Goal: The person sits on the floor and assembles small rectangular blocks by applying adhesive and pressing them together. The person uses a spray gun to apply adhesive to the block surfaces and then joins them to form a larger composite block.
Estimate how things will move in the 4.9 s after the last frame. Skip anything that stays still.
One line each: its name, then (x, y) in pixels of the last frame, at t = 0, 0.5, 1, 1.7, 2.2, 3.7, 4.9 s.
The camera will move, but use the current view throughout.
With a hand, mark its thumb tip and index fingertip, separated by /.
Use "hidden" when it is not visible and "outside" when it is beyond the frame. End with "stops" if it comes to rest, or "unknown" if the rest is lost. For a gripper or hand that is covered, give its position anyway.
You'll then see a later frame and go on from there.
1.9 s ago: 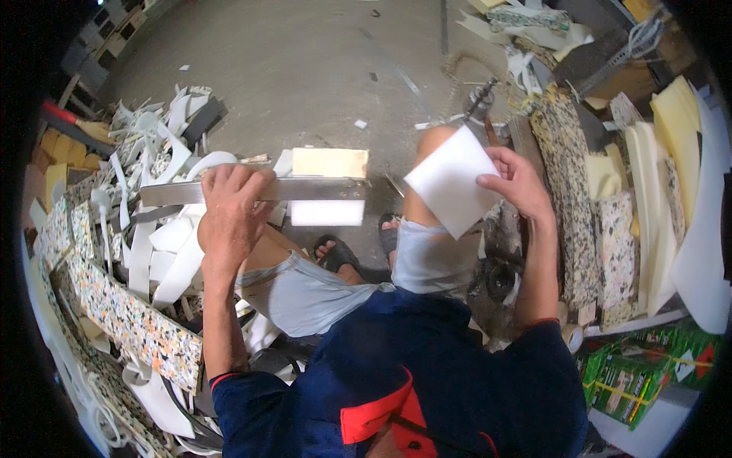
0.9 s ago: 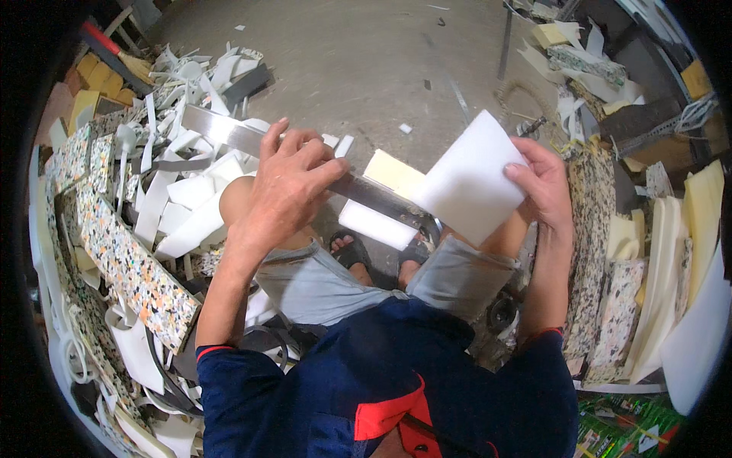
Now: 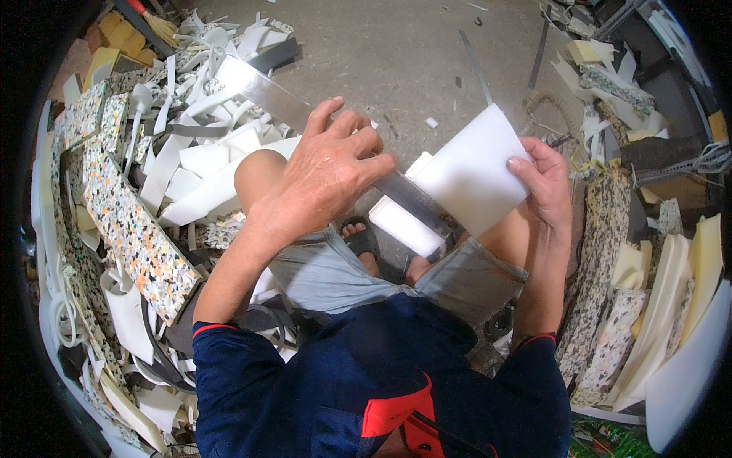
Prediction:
metal bar with foam-padded wooden plate: (389, 184) (389, 186) (389, 190) (385, 193) (385, 182) (391, 180) (377, 174)
white foam sheet: (475, 171) (471, 170) (462, 174) (459, 166) (441, 140) (442, 137) (446, 132)
left hand: (361, 177)/(389, 161) (364, 176)/(387, 162) (363, 173)/(379, 170) (359, 180)/(416, 174) (332, 174)/(398, 158) (335, 172)/(399, 158) (355, 190)/(372, 159)
right hand: (510, 160)/(504, 143) (504, 158)/(499, 143) (496, 167)/(493, 153) (482, 153)/(483, 137) (463, 182)/(466, 171) (461, 186)/(473, 169) (386, 223)/(409, 156)

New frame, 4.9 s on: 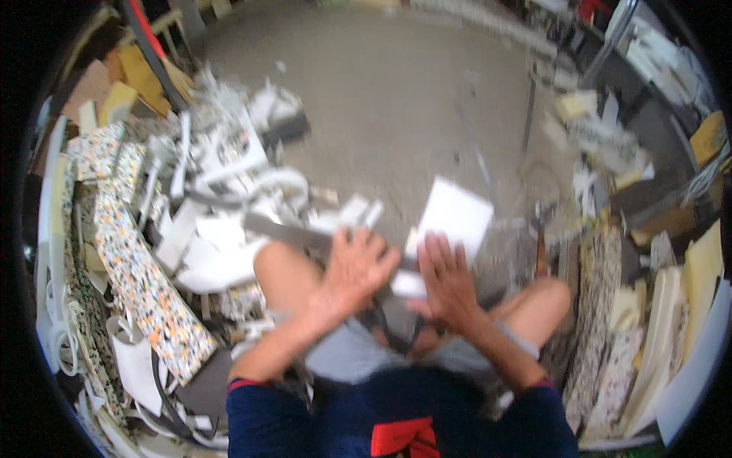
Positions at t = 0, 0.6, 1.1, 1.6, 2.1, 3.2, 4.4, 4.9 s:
metal bar with foam-padded wooden plate: (395, 263) (407, 223) (397, 199) (408, 230) (421, 234) (412, 227) (415, 229) (417, 231)
white foam sheet: (453, 220) (443, 183) (429, 168) (450, 198) (450, 198) (422, 189) (429, 203) (429, 203)
long knife with wooden handle: hidden (453, 283) (453, 283) (466, 307) (462, 247) (462, 229) (439, 231) (433, 225)
left hand: (375, 277)/(392, 251) (390, 235)/(395, 218) (403, 203)/(402, 205) (408, 232)/(405, 229) (425, 237)/(422, 242) (407, 223)/(397, 199) (413, 229)/(412, 205) (413, 227)/(413, 204)
right hand: (403, 306)/(422, 246) (477, 247)/(497, 206) (485, 334)/(488, 332) (460, 357)/(470, 349) (455, 283)/(463, 278) (458, 263)/(464, 256) (448, 269)/(450, 255) (445, 260)/(446, 247)

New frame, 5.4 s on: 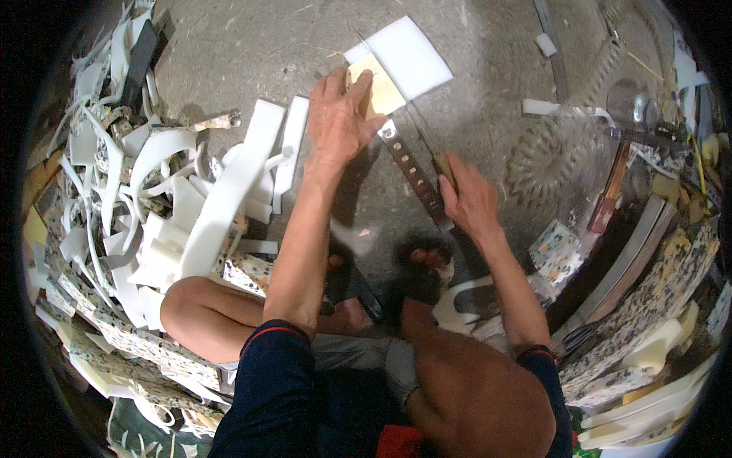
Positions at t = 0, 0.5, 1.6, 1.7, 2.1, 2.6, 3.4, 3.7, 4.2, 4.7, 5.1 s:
metal bar with foam-padded wooden plate: (385, 128) (385, 130) (347, 138) (346, 137) (358, 131) (357, 135) (355, 137) (358, 133) (358, 128) (348, 163) (377, 310)
white foam sheet: (407, 60) (407, 60) (432, 65) (443, 45) (488, 43) stops
long knife with wooden handle: (421, 133) (450, 198) (455, 77) (491, 63) (495, 143) (452, 199) (453, 198) (454, 190) (461, 229) (459, 242) (459, 242)
left hand: (380, 119)/(368, 74) (378, 117)/(351, 77) (361, 160)/(343, 142) (356, 158)/(338, 137) (341, 150)/(340, 127) (345, 152)/(343, 129) (340, 156)/(341, 135) (345, 152)/(344, 131) (343, 145)/(340, 126) (308, 210)/(333, 180) (331, 314)/(357, 280)
right hand: (443, 181)/(449, 152) (474, 257)/(481, 236) (439, 90)/(426, 78) (459, 90)/(452, 78) (492, 167)/(505, 147) (465, 236)/(474, 217) (467, 234)/(478, 216) (465, 226)/(475, 207) (465, 251)/(474, 236) (514, 237)/(535, 198) (407, 322)/(501, 132)

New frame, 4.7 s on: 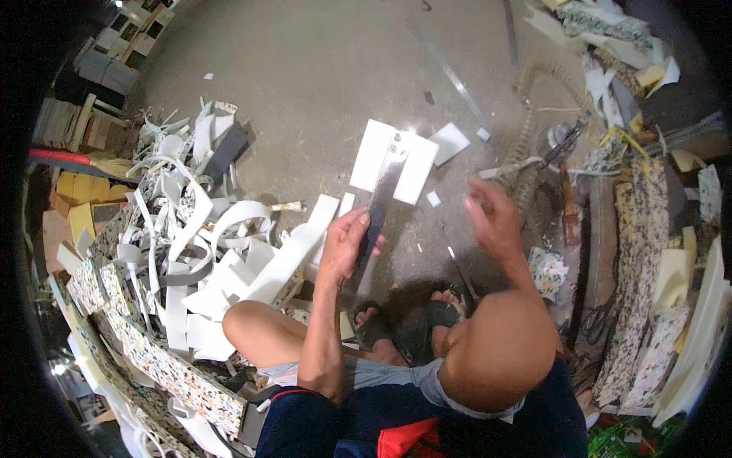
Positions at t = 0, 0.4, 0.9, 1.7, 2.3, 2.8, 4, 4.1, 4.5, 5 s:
metal bar with foam-padded wooden plate: (383, 195) (403, 231) (350, 238) (374, 194) (295, 184) (291, 170) (285, 181) (286, 178) (296, 174) (290, 180)
metal spray gun with coiled hose: (560, 140) (560, 140) (560, 140) (560, 140) (562, 126) (462, 318) (265, 340) (256, 350) (278, 360) (339, 324)
left hand: (365, 216)/(375, 210) (380, 249)/(392, 240) (352, 254)/(355, 249) (382, 230)/(386, 224) (321, 209)/(327, 199) (314, 207)/(329, 196) (304, 215)/(315, 217) (303, 214)/(313, 215) stops
right hand: (468, 205)/(472, 186) (402, 151)/(417, 135) (445, 151)/(465, 130) (535, 197)/(565, 185) (570, 137)/(569, 137) (567, 284)/(521, 252) (318, 328)/(332, 308) (305, 340)/(328, 327) (304, 340)/(328, 334) (392, 280)/(389, 282)

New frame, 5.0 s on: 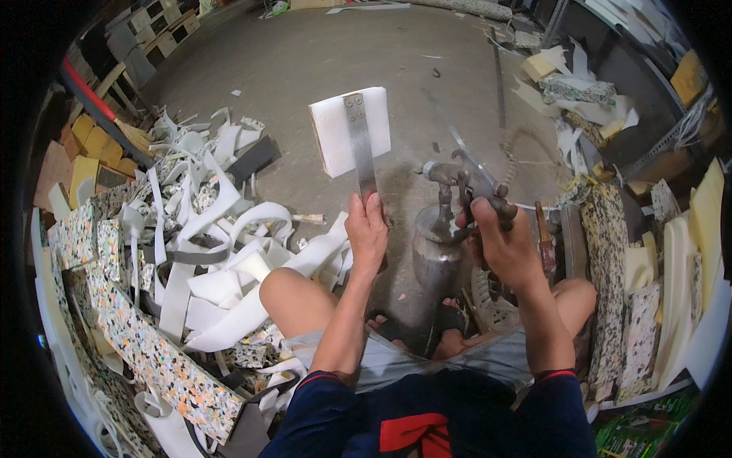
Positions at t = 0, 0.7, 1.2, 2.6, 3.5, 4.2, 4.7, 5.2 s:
metal bar with foam-padded wooden plate: (364, 169) (396, 170) (383, 170) (361, 181) (404, 172) (349, 162) (332, 185) (361, 209)
metal spray gun with coiled hose: (448, 223) (439, 230) (470, 228) (519, 218) (525, 212) stops
speckled foam block: (530, 284) (530, 284) (530, 284) (530, 284) (530, 284) (530, 284) (530, 282) (542, 272)
left hand: (374, 194)/(375, 199) (397, 200)/(394, 206) (390, 200)/(391, 207) (358, 198)/(361, 189) (401, 196)/(395, 171) (348, 167)/(368, 146) (319, 181)/(348, 164) (344, 226)/(350, 204)
right hand: (477, 200)/(461, 219) (465, 223)/(460, 237) (494, 216)/(486, 233) (510, 217)/(524, 217) (547, 355)/(547, 354) (517, 404)/(518, 402) (526, 308)/(538, 289) (537, 282)/(562, 255)

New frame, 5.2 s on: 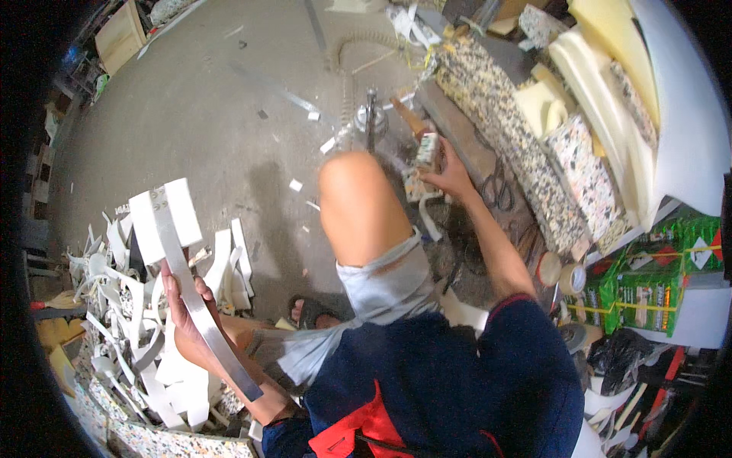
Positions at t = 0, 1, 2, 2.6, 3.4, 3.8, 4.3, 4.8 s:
metal bar with foam-padded wooden plate: (175, 254) (239, 254) (247, 282) (213, 275) (226, 248) (235, 240) (220, 253) (226, 264)
speckled foam block: (426, 166) (241, 189) (219, 204) (200, 198) (194, 184) (215, 185) (221, 236) (228, 246)
left hand: (167, 282)/(169, 254) (235, 274)/(234, 237) (223, 279)/(230, 245) (189, 266)/(204, 244) (223, 260)/(200, 229) (249, 257)/(200, 228) (195, 267)/(215, 248) (209, 264)/(214, 250)
right hand: (425, 179)/(438, 137) (263, 237)/(224, 155) (236, 244)/(201, 175) (192, 230)/(194, 169) (231, 228)/(191, 154) (236, 242)/(225, 149) (251, 263)/(215, 233) (258, 273)/(238, 260)

